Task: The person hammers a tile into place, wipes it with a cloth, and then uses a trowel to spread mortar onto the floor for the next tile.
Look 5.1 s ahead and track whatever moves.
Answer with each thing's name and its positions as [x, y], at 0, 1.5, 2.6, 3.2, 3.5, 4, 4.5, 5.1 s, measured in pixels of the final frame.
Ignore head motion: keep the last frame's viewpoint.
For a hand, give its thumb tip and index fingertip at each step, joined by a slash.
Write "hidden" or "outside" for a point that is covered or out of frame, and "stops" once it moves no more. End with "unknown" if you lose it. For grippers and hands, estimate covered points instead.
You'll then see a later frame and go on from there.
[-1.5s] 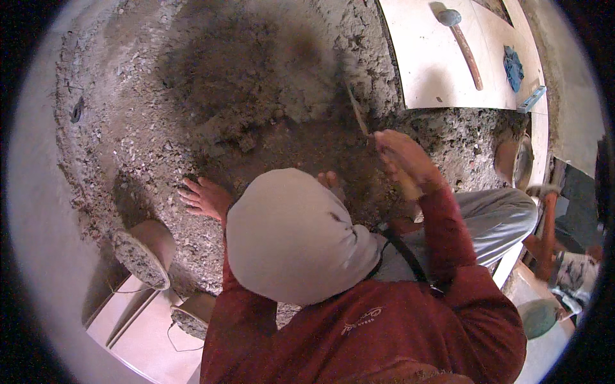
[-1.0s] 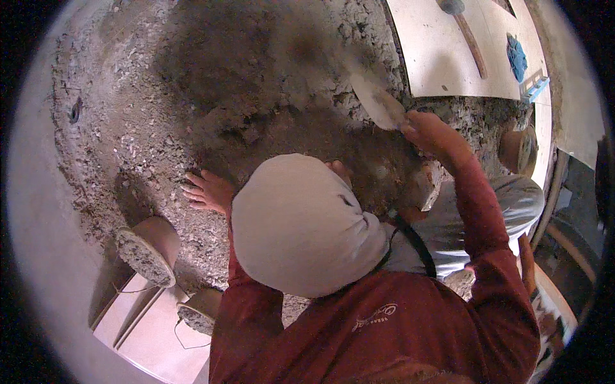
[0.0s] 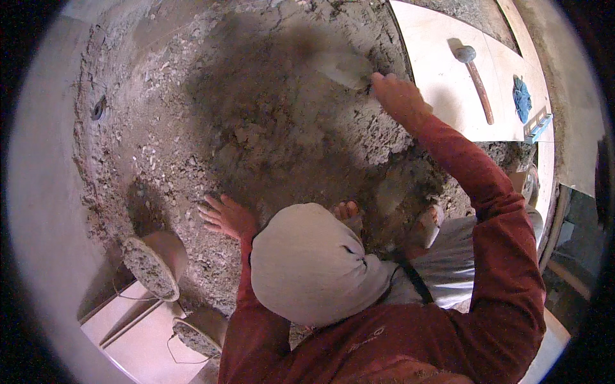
metal trowel with wooden handle: [363, 82] [322, 47] [348, 32] [363, 38] [379, 39] [385, 35] [387, 31] [363, 43]
right hand: [380, 88]/[382, 85] [340, 48]/[337, 43] [347, 26]/[342, 35] [363, 42]/[362, 48] [385, 42]/[378, 41] [390, 35]/[389, 46] [388, 35]/[386, 29] [371, 38]/[357, 42]

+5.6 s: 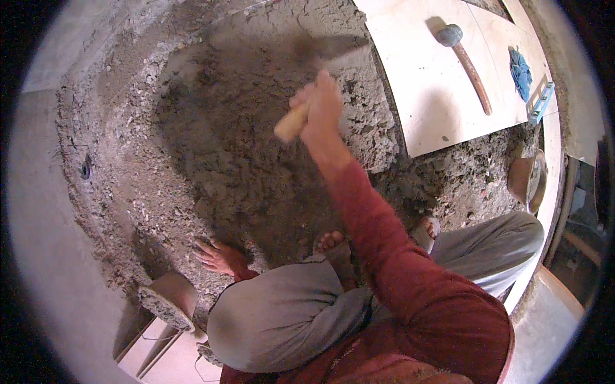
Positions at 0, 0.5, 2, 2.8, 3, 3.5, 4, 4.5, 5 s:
metal trowel with wooden handle: [321, 71] hidden [224, 104] [190, 73] [189, 54] [194, 79] [268, 31] [348, 49] [388, 36]
right hand: [324, 71]/[315, 78] [387, 8]/outside [243, 121]/[246, 103] [186, 70]/[195, 79] [184, 50]/[186, 60] [203, 79]/[198, 80] [270, 32]/[271, 43] [346, 48]/[339, 57] [398, 42]/[387, 27]

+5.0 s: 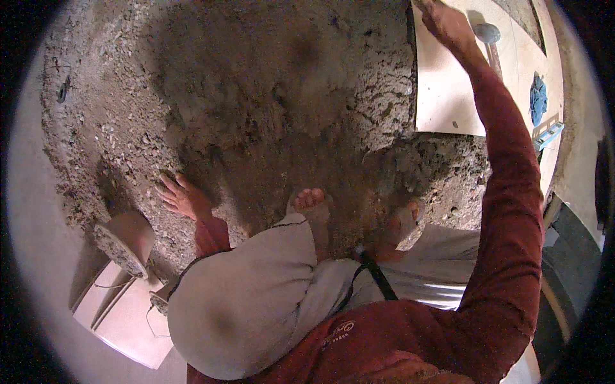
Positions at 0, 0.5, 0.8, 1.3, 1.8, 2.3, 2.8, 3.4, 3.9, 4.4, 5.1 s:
metal trowel with wooden handle: [419, 4] [374, 11] [363, 44] [339, 133] [408, 151] [215, 149] [227, 152] [273, 120] [274, 71] outside outside
left hand: [179, 176]/[162, 175] [176, 177]/[160, 177] [178, 176]/[161, 176] [182, 182]/[173, 173] [186, 179]/[174, 174] [185, 174]/[167, 175] [183, 175]/[165, 176] stops
right hand: [428, 13]/outside [385, 20]/[384, 3] [384, 55]/[368, 42] [354, 171]/[359, 152] [418, 160]/[400, 166] [224, 157]/[233, 166] [236, 144]/[239, 160] [293, 127]/[290, 102] [311, 68]/[299, 60] outside outside

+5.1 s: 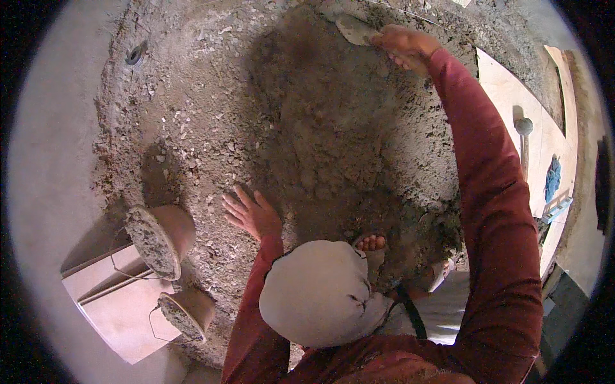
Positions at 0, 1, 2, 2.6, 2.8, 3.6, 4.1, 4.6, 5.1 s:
metal trowel with wooden handle: [370, 37] [349, 26] [475, 87] [438, 62] [439, 90] [498, 135] [500, 167] [324, 144] [462, 53]
left hand: [256, 193]/[235, 187] [256, 191]/[235, 184] [248, 194]/[230, 185] [240, 192]/[224, 182] [240, 196]/[222, 188] [247, 190]/[227, 183] [249, 191]/[229, 185] [254, 192]/[234, 185] [258, 189]/[237, 183]
right hand: [375, 39]/[379, 44] [359, 24]/[350, 29] [476, 82]/[468, 89] [460, 56]/[450, 55] [445, 86]/[435, 87] [506, 139]/[501, 145] [508, 172]/[501, 176] [343, 155]/[341, 150] [455, 77]/[457, 60]

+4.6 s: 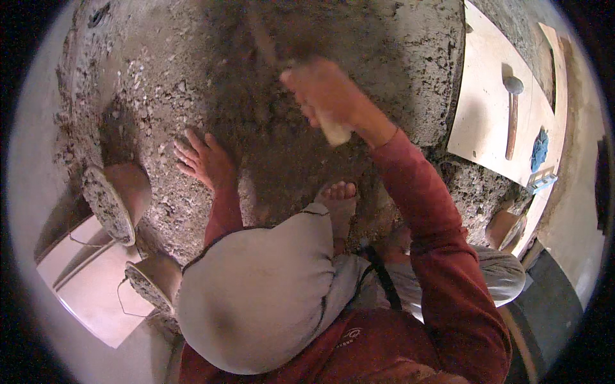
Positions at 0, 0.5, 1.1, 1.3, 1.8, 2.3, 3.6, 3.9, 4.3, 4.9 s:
metal trowel with wooden handle: [282, 69] outside outside outside [325, 5] [298, 45] [361, 93] [412, 41] [400, 51] [400, 56]
right hand: [303, 80]/[302, 78] [440, 18]/[443, 3] outside outside [337, 16]/outside [319, 67]/[311, 47] [381, 96]/[381, 80] [397, 64]/[399, 59] [388, 80]/[397, 65] [397, 81]/[402, 54]

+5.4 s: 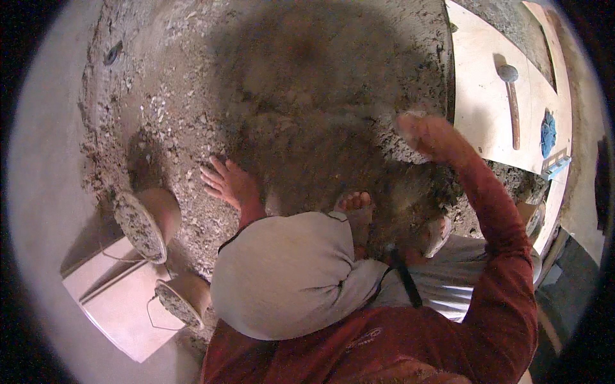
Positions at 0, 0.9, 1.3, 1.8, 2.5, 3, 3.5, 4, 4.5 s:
metal trowel with wooden handle: [389, 120] [426, 171] [342, 165] [295, 117] [400, 90] [414, 21] [407, 14] [418, 116] [430, 97]
right hand: [408, 134]/[399, 114] [417, 192]/[426, 188] [344, 178]/[345, 185] [313, 132]/[322, 126] [413, 96]/[404, 101] [429, 18]/[419, 20] [408, 17]/[400, 20] [407, 122]/[398, 128] [429, 97]/[419, 99]

